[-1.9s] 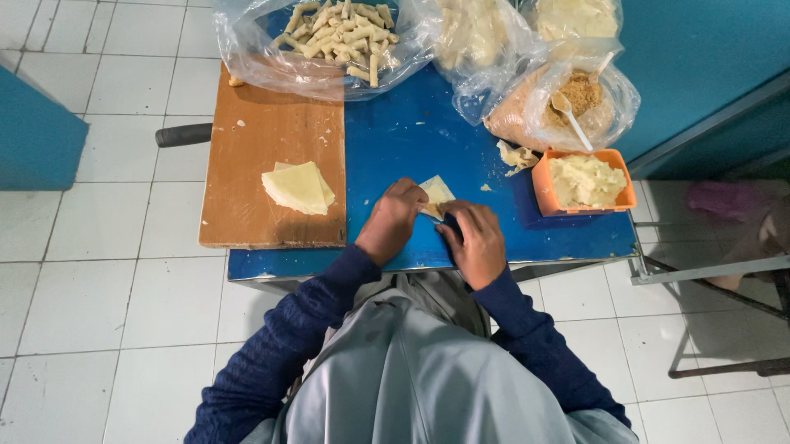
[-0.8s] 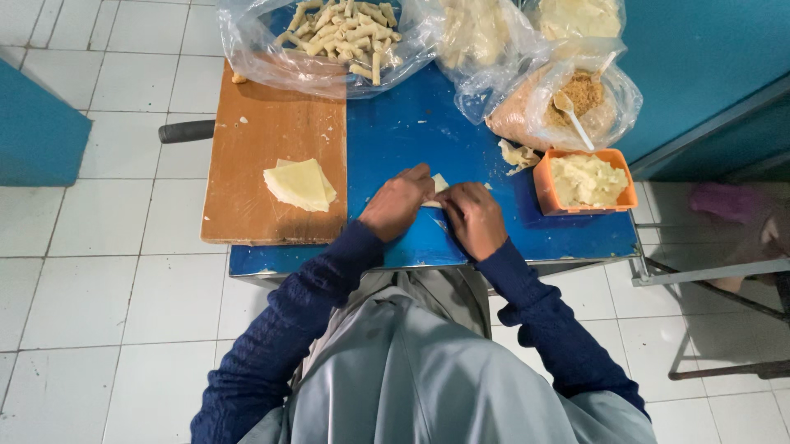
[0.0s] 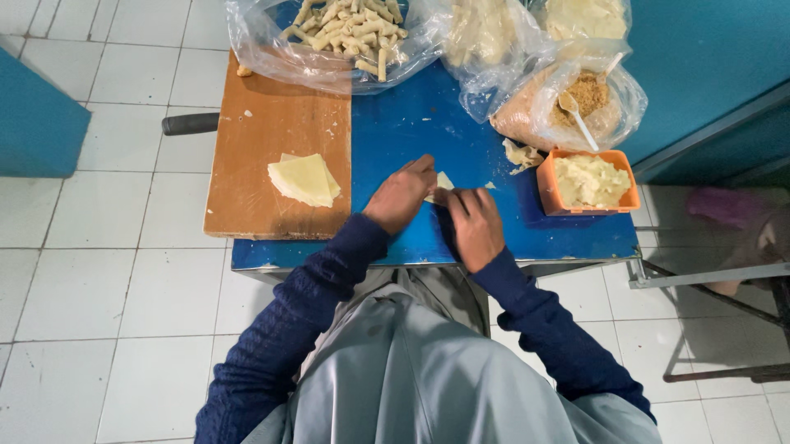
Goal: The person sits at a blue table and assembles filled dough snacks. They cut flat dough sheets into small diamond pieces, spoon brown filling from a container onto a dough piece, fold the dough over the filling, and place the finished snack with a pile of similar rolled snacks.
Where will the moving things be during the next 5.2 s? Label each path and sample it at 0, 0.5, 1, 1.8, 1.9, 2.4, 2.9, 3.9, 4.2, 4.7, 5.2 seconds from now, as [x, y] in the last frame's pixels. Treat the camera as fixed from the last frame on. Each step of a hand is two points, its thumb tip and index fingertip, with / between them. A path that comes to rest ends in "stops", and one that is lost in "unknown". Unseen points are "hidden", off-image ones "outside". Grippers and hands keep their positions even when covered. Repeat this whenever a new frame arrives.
white plastic spoon: [578, 118] [578, 118] [578, 118] [577, 115] [579, 118] [573, 119] [574, 130] [575, 130] [589, 124] [449, 212] [444, 217]
thin pale dough wrapper: [441, 191] [441, 191] [441, 191] [441, 191] [441, 191] [464, 206] [430, 214] stops
left hand: [428, 189]/[427, 187] [419, 216]/[433, 196] [420, 222]/[436, 201] [419, 189]/[413, 174] [414, 187]/[412, 178] [444, 192]/[438, 190] [409, 213]/[409, 198] stops
right hand: [453, 211]/[445, 192] [455, 194]/[439, 169] [448, 179]/[433, 149] [586, 86]/[576, 75] [607, 111]/[602, 109] [588, 137]/[591, 129] [596, 146]/[592, 134] [599, 148]/[596, 136] [615, 148]/[612, 139] [481, 221]/[471, 211] [483, 225]/[467, 214]

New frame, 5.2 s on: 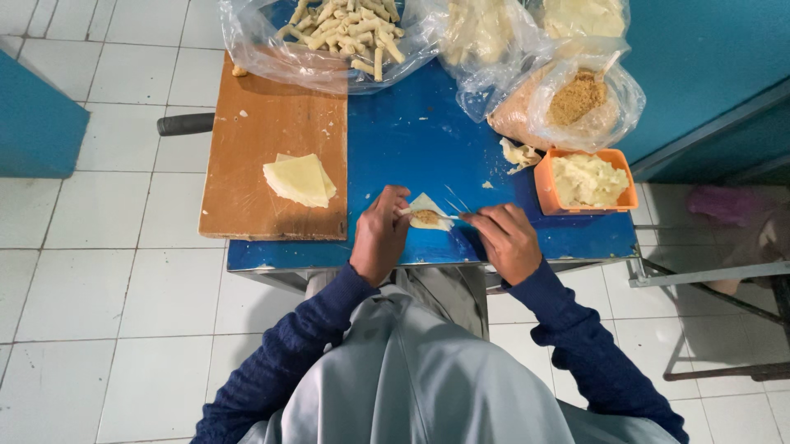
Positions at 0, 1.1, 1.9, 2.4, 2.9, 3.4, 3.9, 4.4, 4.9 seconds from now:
white plastic spoon: [442, 217] [483, 194] [579, 125] stops
thin pale dough wrapper: [426, 215] [429, 215] [428, 213] [426, 210] [425, 209] [423, 211] [427, 207] [422, 203] [419, 190]
left hand: [405, 215]/[405, 194] [412, 227]/[418, 203] [410, 219]/[415, 203] [413, 223]/[420, 212] [417, 215]/[418, 212] [421, 223]/[417, 212] [420, 205]/[418, 203] [415, 208]/[417, 196] [286, 173]/[267, 150]
right hand: [481, 225]/[464, 213] [514, 209]/[506, 197] [456, 249]/[447, 234] [432, 234]/[439, 214] [435, 213]/[435, 208] [430, 217]/[432, 209] [430, 210]/[433, 205] [437, 218]/[427, 198] [436, 198]/[416, 170]

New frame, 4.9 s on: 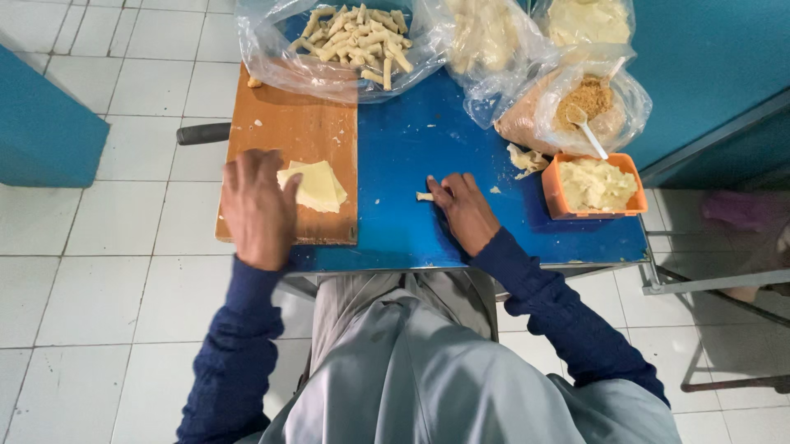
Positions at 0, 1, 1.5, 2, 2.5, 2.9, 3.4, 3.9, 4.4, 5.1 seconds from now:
stack of pale yellow dough sheets: [314, 186] [383, 179] [418, 201] [419, 202] [417, 202] [417, 202] [417, 207] [416, 203] stops
thin pale dough wrapper: hidden hidden [434, 196] [431, 202] [478, 134] [445, 156] stops
thin pale dough wrapper: hidden hidden hidden hidden hidden hidden [432, 191] [468, 139] [446, 161] [449, 158]
left hand: [298, 180]/[280, 158] [373, 177]/[368, 169] [420, 196]/[408, 183] [423, 197]/[413, 185] [412, 195]/[402, 185] [415, 196]/[403, 186] [417, 198]/[406, 188] [414, 197]/[404, 186] [406, 193]/[402, 185] [404, 193]/[402, 188]
right hand: [445, 203]/[425, 176] [391, 191]/[395, 182] [445, 189]/[440, 192] [443, 195]/[438, 198] [482, 131]/[481, 128] [451, 171]/[445, 163] [436, 194]/[443, 195] [470, 136]/[470, 134] [453, 175]/[450, 167] [451, 182]/[448, 181]

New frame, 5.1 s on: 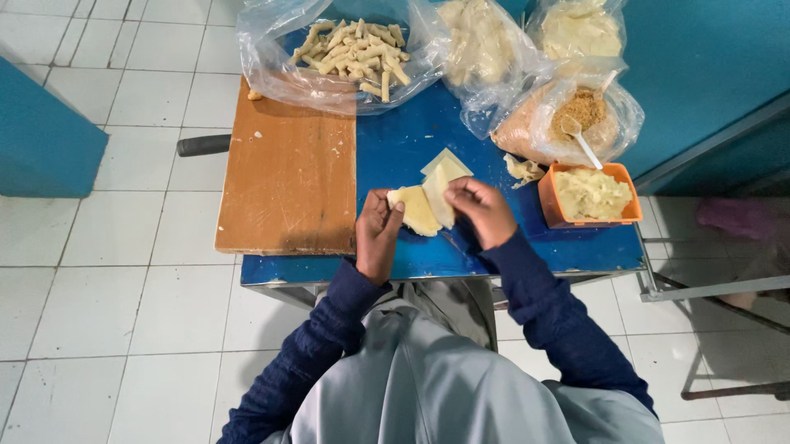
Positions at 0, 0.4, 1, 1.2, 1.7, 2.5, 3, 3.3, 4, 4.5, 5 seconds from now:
thin pale dough wrapper: [439, 197] [442, 178] [449, 176] stops
thin pale dough wrapper: hidden hidden hidden hidden [420, 208] [474, 156] [445, 185] stops
thin pale dough wrapper: hidden hidden hidden hidden hidden hidden hidden hidden [421, 208] [445, 204] [446, 193]
left hand: [402, 202]/[400, 197] [400, 202]/[397, 197] [397, 200]/[399, 195] [399, 201]/[400, 197] [416, 212]/[407, 198] [406, 207]/[398, 196] [400, 205]/[396, 195] [400, 205]/[400, 194] [418, 215]/[408, 199] [410, 211]/[401, 195] [405, 207]/[393, 194]
right hand: [449, 192]/[446, 190] [455, 175]/[455, 170] [432, 202]/[434, 191] [412, 218]/[420, 204] [427, 212]/[426, 212] [477, 164]/[476, 159] [456, 202]/[451, 195] [432, 212]/[433, 197] [429, 214]/[425, 215] [463, 193]/[460, 191] [461, 207]/[453, 200]

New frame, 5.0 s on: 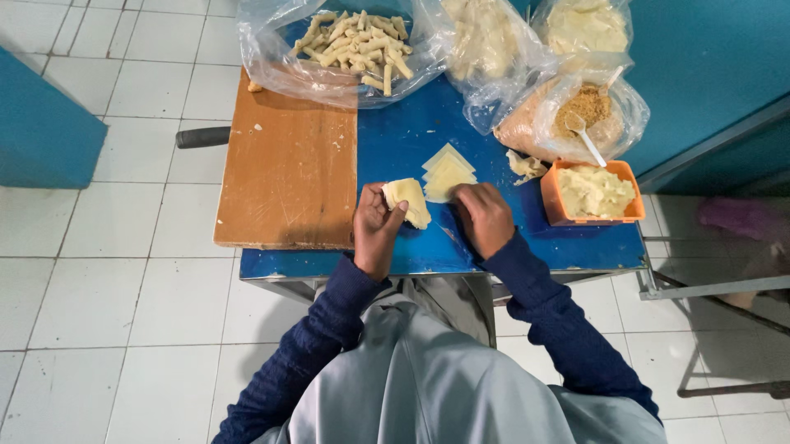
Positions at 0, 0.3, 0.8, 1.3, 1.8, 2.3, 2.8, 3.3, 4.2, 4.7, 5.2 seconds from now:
stack of pale yellow dough sheets: [407, 201] [408, 202] [407, 202] [407, 203] [404, 200] [411, 198] [412, 204] [417, 218] [406, 203] [416, 207] [423, 216]
thin pale dough wrapper: hidden hidden [415, 199] [466, 184] [448, 199] stops
thin pale dough wrapper: hidden hidden hidden hidden hidden hidden [420, 205] [436, 215] [446, 215] hidden hidden
left hand: [406, 202]/[394, 189] [406, 203]/[396, 189] [412, 206]/[400, 192] [404, 205]/[392, 191] [400, 202]/[390, 189] [402, 199]/[403, 193] [417, 208]/[409, 194] [420, 210]/[411, 199] [393, 202]/[391, 197] [411, 208]/[410, 203] [410, 209]/[408, 210]
right hand: [462, 203]/[454, 196] [460, 209]/[454, 202] [419, 207]/[424, 202] [486, 178]/[487, 175] [464, 219]/[455, 209] [419, 218]/[425, 203] [426, 214]/[427, 205] [447, 206]/[442, 206] [456, 236]/[451, 218] [429, 223]/[431, 210] [452, 206]/[446, 207]

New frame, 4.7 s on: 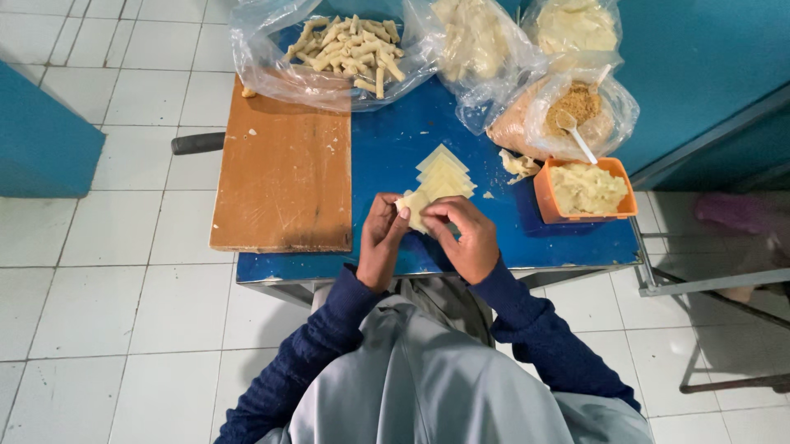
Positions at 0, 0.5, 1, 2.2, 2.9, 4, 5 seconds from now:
stack of pale yellow dough sheets: [412, 208] [419, 217] [400, 203] [309, 204] stops
thin pale dough wrapper: hidden [436, 213] [426, 205] [439, 220] [451, 228] stops
left hand: [407, 209]/[406, 204] [406, 210]/[404, 211] [379, 203]/[381, 203] [287, 198]/[271, 183] [441, 254]/[445, 227] [442, 255]/[444, 225] [437, 243]/[437, 223]
right hand: [425, 224]/[426, 210] [448, 206]/[443, 208] [457, 207]/[438, 204] [460, 232]/[450, 223] [478, 236]/[474, 229] [533, 207]/[564, 195] [475, 227]/[442, 207]

